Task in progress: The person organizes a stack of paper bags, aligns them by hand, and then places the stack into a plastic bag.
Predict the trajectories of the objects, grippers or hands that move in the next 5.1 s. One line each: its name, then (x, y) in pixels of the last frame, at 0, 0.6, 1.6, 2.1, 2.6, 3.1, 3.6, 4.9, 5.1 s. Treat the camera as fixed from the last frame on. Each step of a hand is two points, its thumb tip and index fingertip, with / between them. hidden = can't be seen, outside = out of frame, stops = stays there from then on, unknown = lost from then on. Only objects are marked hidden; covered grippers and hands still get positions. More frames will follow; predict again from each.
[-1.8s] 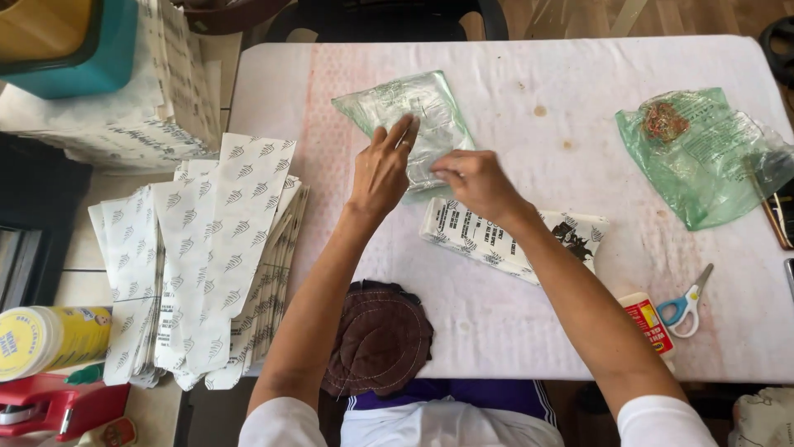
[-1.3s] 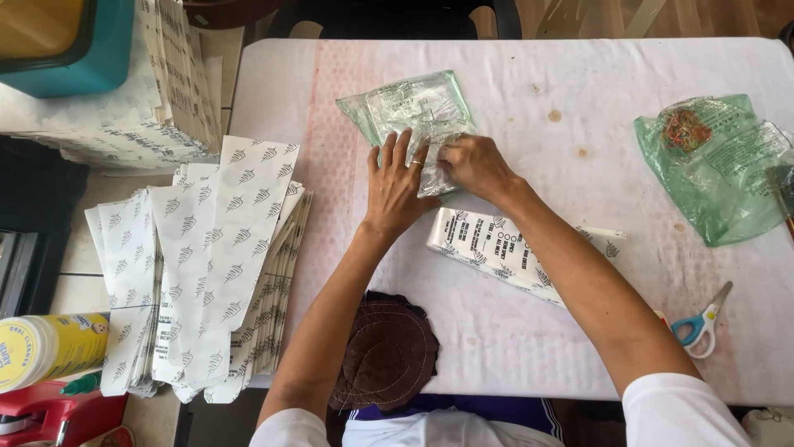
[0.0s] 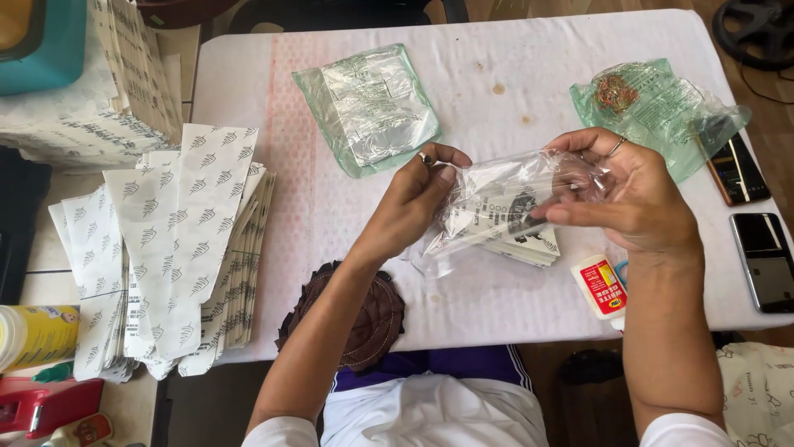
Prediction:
clear plastic bag: (511, 199) (456, 257) (381, 265) (373, 254) (427, 264) (458, 297) (477, 284) stops
stack of printed paper bags: (502, 221) (502, 221) (502, 221) (502, 221) (474, 216) (478, 220) (533, 118) (513, 154) (514, 159)
left hand: (450, 168)/(466, 167) (374, 241)/(365, 264) (493, 290)/(455, 255) (358, 258)/(381, 249) (422, 278)/(434, 271) (445, 289)/(445, 285) (488, 190)/(457, 106) (564, 186)/(530, 69) (553, 195)/(551, 105)
right hand: (551, 219)/(550, 157) (555, 210)/(563, 202) (459, 259)/(471, 256) (466, 262)/(467, 258) (475, 219)/(478, 188) (483, 218)/(473, 183) (492, 168)/(524, 138) (489, 187)/(500, 195) (488, 187)/(495, 194)

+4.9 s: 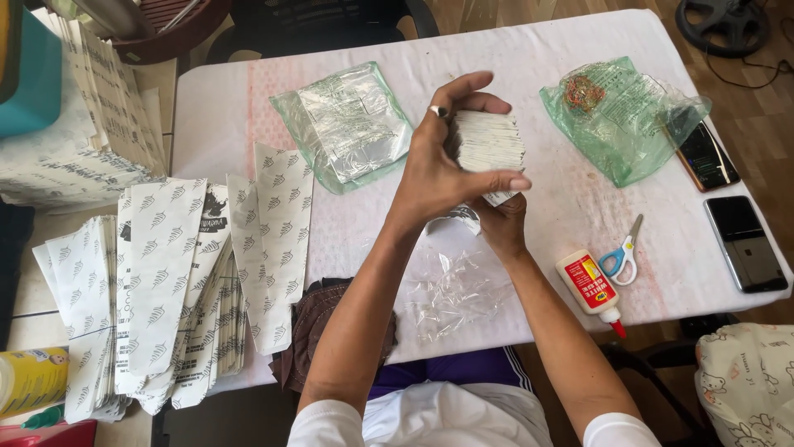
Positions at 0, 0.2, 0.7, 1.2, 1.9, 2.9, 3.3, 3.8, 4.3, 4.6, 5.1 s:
clear plastic bag: (459, 292) (459, 292) (459, 292) (459, 292) (459, 292) (417, 324) (447, 296) (432, 280) (416, 235) (463, 224) (498, 171)
stack of printed paper bags: (484, 159) (485, 164) (484, 167) (480, 147) (549, 156) (563, 319) (627, 276) (559, 277) (564, 291) (530, 278) (526, 255)
left hand: (528, 187)/(485, 78) (518, 197)/(507, 111) (529, 169)/(511, 117) (454, 201)/(446, 174) (475, 231)/(472, 202) (511, 286)/(502, 286) (501, 270)/(494, 266) (448, 273)/(455, 251) (442, 274)/(494, 228) (526, 275)/(536, 260) (436, 222)/(444, 223)
right hand: (468, 192)/(480, 199) (467, 192)/(474, 198) (465, 194)/(472, 181) (467, 192)/(486, 153) (529, 197)/(538, 198) (579, 325)/(567, 289) (665, 308)/(665, 261) (586, 299)/(575, 256) (565, 294)/(551, 253) (542, 288)/(543, 274) (534, 270)/(540, 241)

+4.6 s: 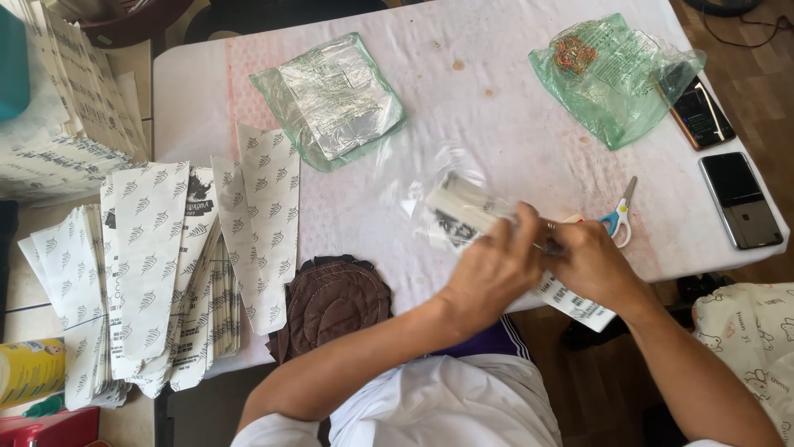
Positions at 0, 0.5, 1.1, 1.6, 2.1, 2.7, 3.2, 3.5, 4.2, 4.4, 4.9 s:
clear plastic bag: (447, 192) (481, 137) (456, 157) (439, 159) (483, 147) (476, 171) (438, 227) (447, 240) (455, 240) (460, 235) (407, 255)
stack of printed paper bags: (521, 248) (516, 224) (486, 221) (467, 221) (491, 203) (479, 196) (457, 233) (456, 241) (452, 245) (454, 242) (410, 256)
left hand: (514, 243)/(524, 227) (422, 195)/(430, 195) (494, 210)/(504, 164) (524, 207)/(528, 199) (494, 232)/(487, 217) (544, 257)/(548, 232) (564, 229)/(547, 230) (413, 281)/(408, 209) (416, 249)/(425, 244) (413, 252)/(422, 245) (474, 247)/(480, 235)
right hand: (533, 257)/(534, 242) (524, 238)/(529, 209) (495, 243)/(501, 218) (508, 240)/(508, 240) (496, 219)/(506, 184) (499, 212)/(494, 202) (482, 228)/(459, 216) (483, 239)/(449, 234) (484, 251)/(481, 212) (556, 211)/(569, 172) (502, 286)/(520, 191)

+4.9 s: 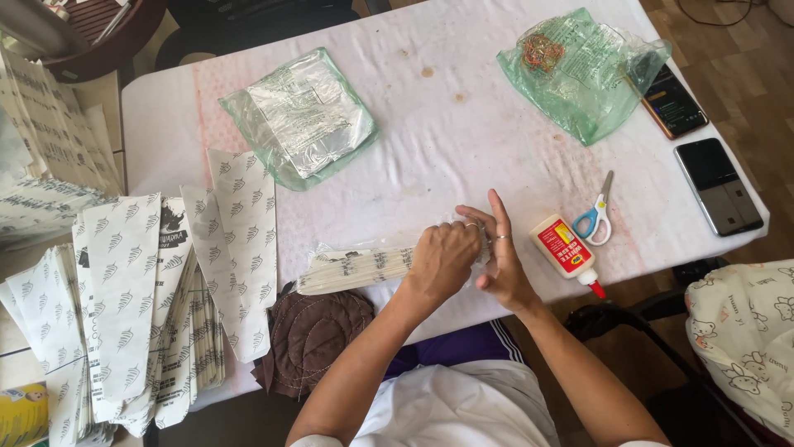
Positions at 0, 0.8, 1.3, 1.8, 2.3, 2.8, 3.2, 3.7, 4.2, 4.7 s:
clear plastic bag: (391, 263) (439, 209) (447, 207) (351, 232) (412, 222) (414, 220) (412, 221) (408, 216) (415, 208) (415, 199)
stack of printed paper bags: (391, 266) (449, 203) (456, 204) (351, 235) (409, 224) (408, 224) (409, 225) (404, 220) (413, 213) (415, 206)
left hand: (457, 251)/(462, 239) (434, 221)/(415, 161) (417, 209)/(403, 233) (451, 187)/(487, 180) (344, 240)/(329, 215) (355, 215)/(332, 205) (355, 210)/(347, 208) (355, 231)/(324, 187) (353, 194)/(345, 198) (339, 174)/(336, 188)
right hand: (481, 292)/(495, 193) (494, 244)/(519, 226) (521, 213)/(528, 202) (483, 198)/(468, 187) (486, 203)/(482, 203) (487, 197)/(484, 194) (478, 203)/(478, 198) (497, 192)/(494, 190) (494, 185)/(489, 187) (467, 204)/(491, 175)

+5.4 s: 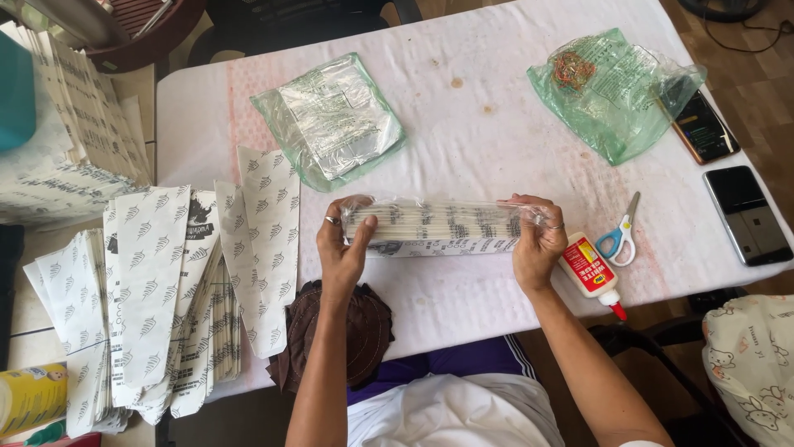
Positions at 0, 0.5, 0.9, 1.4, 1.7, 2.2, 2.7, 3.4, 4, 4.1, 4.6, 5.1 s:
clear plastic bag: (440, 226) (444, 225) (451, 216) (497, 211) (455, 218) (425, 236) (439, 225) (455, 225) (446, 256) (449, 256) (471, 239) (444, 237)
stack of printed paper bags: (437, 230) (442, 228) (449, 221) (513, 211) (468, 212) (443, 240) (458, 218) (473, 215) (458, 252) (462, 249) (465, 243) (437, 237)
left hand: (375, 214)/(367, 200) (359, 211)/(361, 209) (339, 190)/(348, 205) (498, 177)/(493, 194) (436, 185)/(431, 176) (428, 213)/(423, 215) (418, 215)/(413, 227) (432, 212)/(422, 212) (460, 237)/(463, 229) (468, 243)/(472, 232) (401, 276)/(394, 235) (351, 238)/(361, 237)
right hand: (526, 205)/(522, 210) (522, 204)/(520, 204) (563, 188)/(557, 192) (537, 226)/(554, 133) (471, 237)/(497, 137) (415, 267)/(427, 174) (455, 273)/(477, 177) (474, 217)/(482, 184) (466, 241)/(471, 227) (475, 249)/(472, 205) (525, 216)/(532, 207) (510, 227)/(515, 223)

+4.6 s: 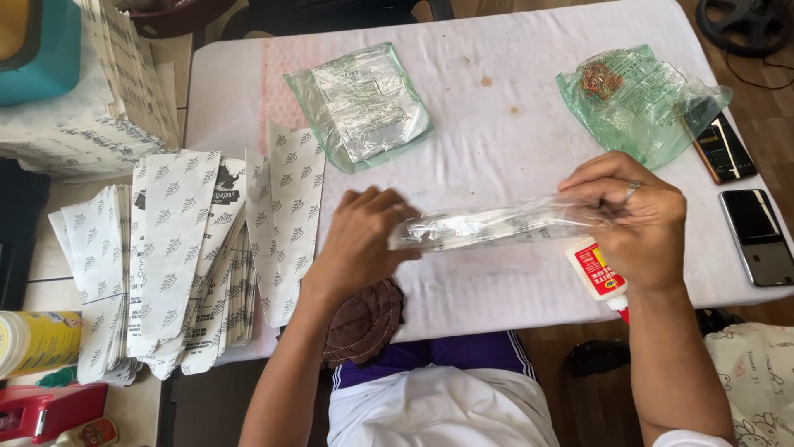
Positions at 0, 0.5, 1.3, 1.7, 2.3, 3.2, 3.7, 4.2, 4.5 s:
clear plastic bag: (496, 223) (465, 225) (467, 223) (458, 239) (471, 241) (488, 342) (444, 275) (407, 226) (357, 248)
stack of printed paper bags: (490, 227) (457, 224) (463, 225) (455, 248) (466, 252) (488, 342) (442, 278) (405, 227) (356, 247)
left hand: (422, 256)/(419, 216) (376, 215)/(386, 215) (388, 216)/(390, 205) (363, 221)/(371, 198) (508, 313)/(478, 242) (528, 309)/(554, 324) (436, 314)/(460, 313) (460, 277)/(400, 227) (391, 250)/(334, 229)
right hand: (554, 204)/(561, 196) (528, 223)/(534, 219) (532, 217)/(536, 210) (531, 240)/(559, 249) (524, 216)/(539, 219) (554, 294)/(537, 282) (539, 243)/(543, 235) (443, 239)/(442, 244) (360, 270)/(367, 277)

